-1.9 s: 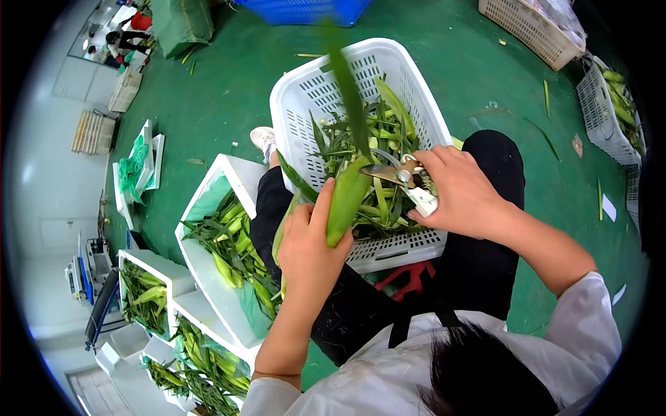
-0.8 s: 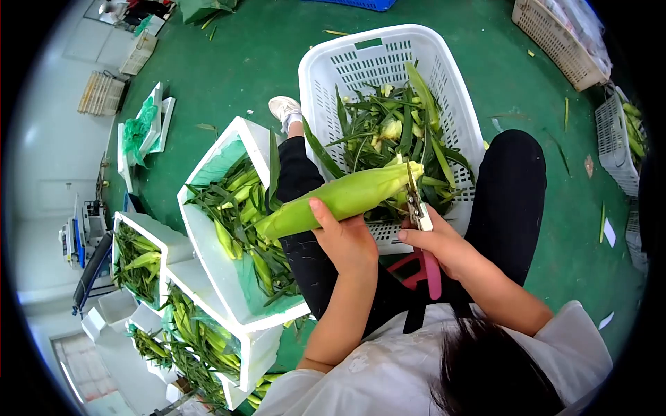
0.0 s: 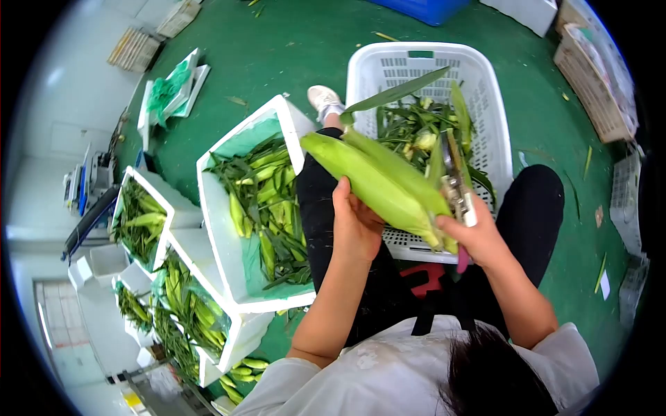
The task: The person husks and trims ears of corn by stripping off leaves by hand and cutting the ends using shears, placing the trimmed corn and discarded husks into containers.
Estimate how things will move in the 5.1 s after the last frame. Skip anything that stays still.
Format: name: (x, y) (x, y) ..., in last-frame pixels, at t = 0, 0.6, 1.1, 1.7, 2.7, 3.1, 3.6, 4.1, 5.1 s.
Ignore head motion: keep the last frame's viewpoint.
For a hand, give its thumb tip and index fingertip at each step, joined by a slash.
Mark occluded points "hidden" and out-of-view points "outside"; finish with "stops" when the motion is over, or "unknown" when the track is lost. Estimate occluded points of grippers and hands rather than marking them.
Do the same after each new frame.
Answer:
pruning shears with pink handles: (458, 192) (492, 186) (514, 174) (475, 209) (410, 259) (400, 217) (313, 235) (379, 281) (386, 225)
ear of corn: (375, 187) (379, 213) (322, 212) (422, 216) (338, 231) (316, 279) (279, 401) hidden hidden
strip of corn husk: (411, 177) (442, 174) (475, 163) hidden hidden hidden hidden hidden hidden
left hand: (341, 175)/(366, 163) (329, 187)/(372, 174) (283, 201)/(309, 177) (418, 232)/(424, 191) (294, 199)/(328, 193) (275, 251)/(317, 244) (263, 404)/(270, 394) (218, 262)/(215, 257) (319, 254)/(323, 222)
right hand: (437, 223)/(441, 193) (478, 231)/(459, 185) (497, 200)/(494, 172) (450, 233)/(452, 209) (401, 291)/(401, 270) (380, 242)/(381, 207) (310, 257)/(310, 236) (361, 256)/(360, 249) (377, 263)/(379, 210)

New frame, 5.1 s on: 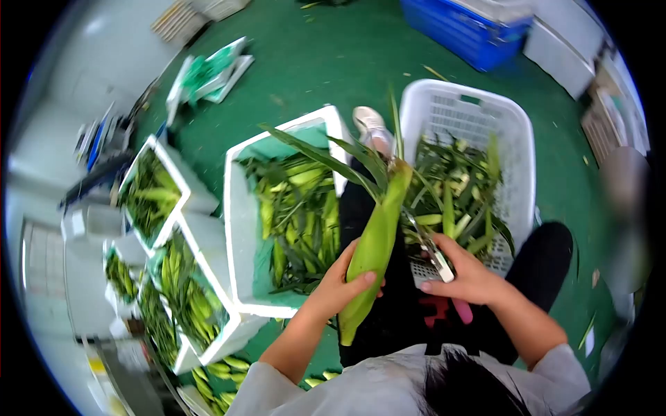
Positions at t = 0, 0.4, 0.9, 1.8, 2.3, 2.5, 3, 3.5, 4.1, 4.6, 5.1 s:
pruning shears with pink handles: (435, 256) (499, 269) (512, 270) (467, 268) (506, 321) (520, 247) (522, 255) (524, 270) (417, 279) (423, 304) hidden
ear of corn: (373, 255) (417, 280) (446, 238) (414, 228) (394, 252) (419, 265) (449, 273) (452, 287) (264, 378) hidden hidden
left hand: (374, 273)/(372, 242) (407, 289)/(425, 281) (444, 250)/(454, 246) (404, 227)/(401, 207) (384, 211)/(433, 220) (400, 233)/(439, 230) (440, 282)/(451, 244) (460, 311)/(463, 260) (259, 379)/(265, 374) (233, 288)/(233, 284) (277, 238)/(280, 249)
right hand: (424, 289)/(428, 241) (490, 300)/(483, 285) (504, 293)/(488, 279) (448, 284)/(455, 266) (501, 359)/(471, 342) (528, 269)/(492, 256) (493, 278)/(491, 265) (489, 294)/(485, 266) (412, 297)/(402, 282) (436, 305)/(422, 301) (436, 309)/(424, 307)

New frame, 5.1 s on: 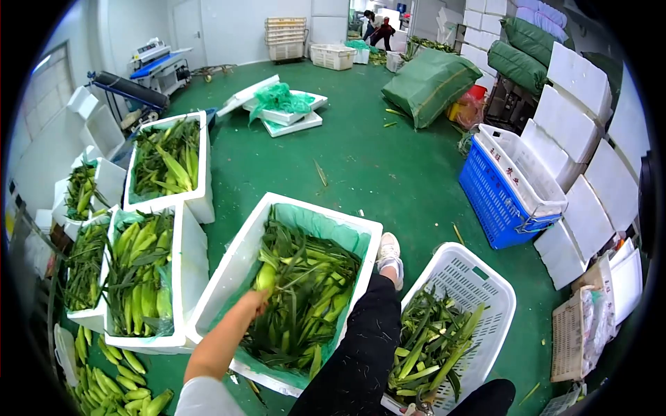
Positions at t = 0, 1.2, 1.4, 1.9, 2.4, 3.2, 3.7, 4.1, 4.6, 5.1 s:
pruning shears with pink handles: hidden (480, 387) (467, 407) (484, 397) (497, 395) (443, 413) (457, 399) (456, 383) (442, 379) (479, 364)
ear of corn: (266, 276) (424, 374) (437, 364) (448, 377) (459, 374) (450, 344) (432, 343) (429, 352) (396, 353) (250, 362)
left hand: (266, 299)/(264, 310) (425, 388)/(419, 368) (448, 371)/(437, 356) (452, 387)/(445, 374) (468, 375)/(454, 376) (452, 323)/(447, 316) (430, 324)/(427, 320) (424, 330)/(427, 326) (381, 344)/(397, 333) (222, 338)/(251, 334)
right hand: outside/(400, 415) (472, 399)/(465, 397) outside/(450, 404) (481, 407)/(467, 402) (490, 404)/(478, 400) outside/(430, 406) (447, 405)/(443, 406) (441, 397)/(447, 380) (420, 395)/(429, 368) (464, 371)/(474, 365)

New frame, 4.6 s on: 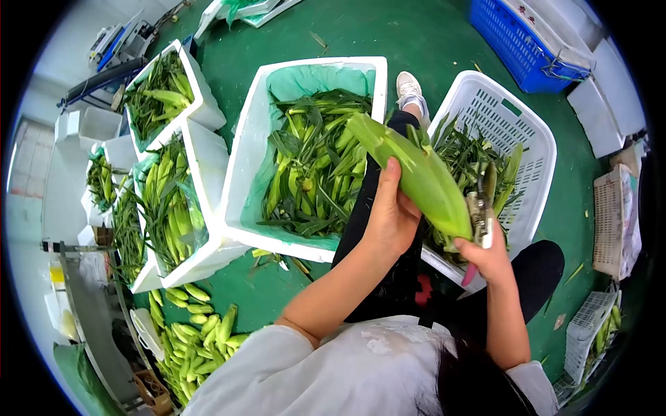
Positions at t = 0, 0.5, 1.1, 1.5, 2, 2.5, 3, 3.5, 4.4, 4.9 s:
pruning shears with pink handles: (482, 218) (525, 208) (440, 284) (485, 259) (474, 201) (533, 251) (528, 272) (526, 252) (521, 260) (521, 236)
ear of corn: (416, 179) (263, 229) hidden hidden hidden hidden hidden hidden hidden hidden
ear of corn: hidden hidden hidden hidden (399, 155) (479, 192) (524, 217) (486, 231) (473, 216) (368, 213)
left hand: (389, 162)/(412, 153) (229, 211)/(258, 197) (195, 310)/(195, 306) (334, 163)/(321, 152) (380, 201)/(366, 163) (452, 203)/(471, 172) (511, 219)/(512, 216) (478, 257)/(484, 224) (484, 204)/(477, 202) (340, 202)/(383, 195)
right hand: (457, 241)/(465, 204) (509, 216)/(520, 210) (436, 308)/(413, 288) (472, 278)/(464, 258) (461, 221)/(468, 184) (516, 260)/(527, 247) (510, 278)/(519, 255) (512, 274)/(527, 233) (516, 268)/(499, 266) (519, 242)/(501, 236)

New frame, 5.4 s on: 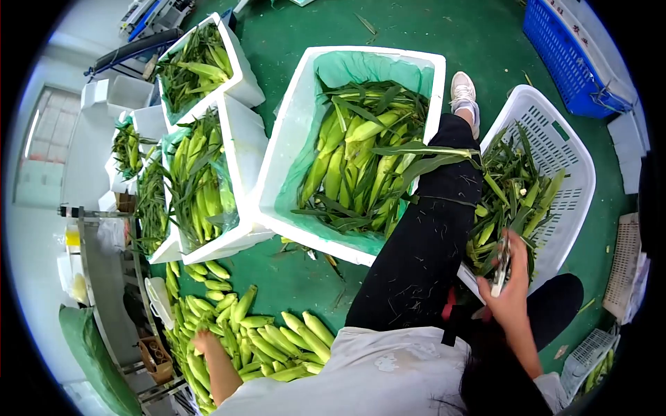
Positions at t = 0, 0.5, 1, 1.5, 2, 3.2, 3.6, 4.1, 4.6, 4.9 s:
pruning shears with pink handles: (502, 270) (530, 169) (518, 279) (517, 288) (520, 309) (583, 281) (605, 292) (573, 306) (571, 340) (569, 353)
ear of corn: hidden (354, 138) (381, 184) (467, 273) (508, 208) (546, 267) (543, 293) (556, 280) hidden hidden
bunch of long dark corn leaves: (432, 159) (480, 183) hidden hidden hidden hidden hidden hidden hidden hidden
left hand: (189, 327)/(191, 321) (381, 132)/(371, 120) (381, 177)/(394, 185) (469, 285)/(470, 257) (510, 201)/(508, 182) (527, 267)/(550, 238) (530, 320)/(546, 273) (555, 295)/(571, 288) (371, 138)/(372, 133) (375, 178)/(380, 175)
right hand: (482, 276)/(500, 240) (526, 187)/(536, 161) (498, 302)/(509, 258) (510, 311)/(501, 281) (503, 326)/(515, 291) (569, 294)/(570, 276) (588, 309)/(579, 282) (579, 310)/(560, 294) (550, 392)/(544, 387) (538, 377)/(531, 376)

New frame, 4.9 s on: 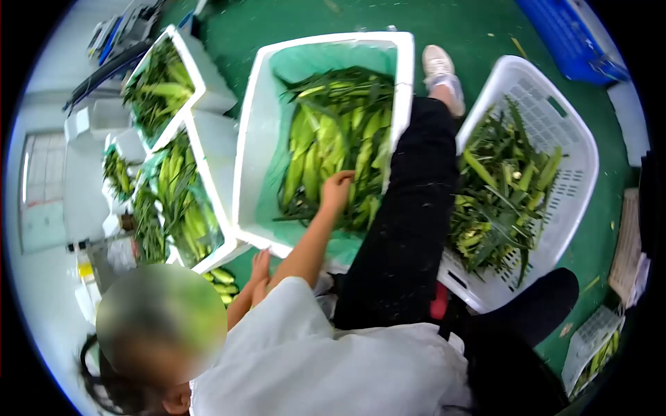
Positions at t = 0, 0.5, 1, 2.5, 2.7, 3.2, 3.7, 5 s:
pruning shears with pink handles: (555, 363) (557, 370) (558, 288) (540, 309) (554, 307) (550, 320) (562, 334) (463, 313)
ear of corn: hidden hidden (424, 145) (555, 251) (551, 281) (548, 293) (548, 263) hidden
left hand: (348, 179)/(354, 174) (391, 146)/(377, 146) (420, 212)/(418, 222) (529, 288)/(545, 244) (518, 293)/(552, 268) (523, 313)/(554, 276) (555, 283)/(552, 248) (222, 371)/(221, 368)
right hand: (530, 373)/(524, 370) (567, 359)/(567, 356) (545, 294)/(551, 266) (525, 325)/(541, 288) (537, 326)/(557, 284) (533, 331)/(536, 317) (547, 348)/(542, 331) (453, 332)/(451, 301)

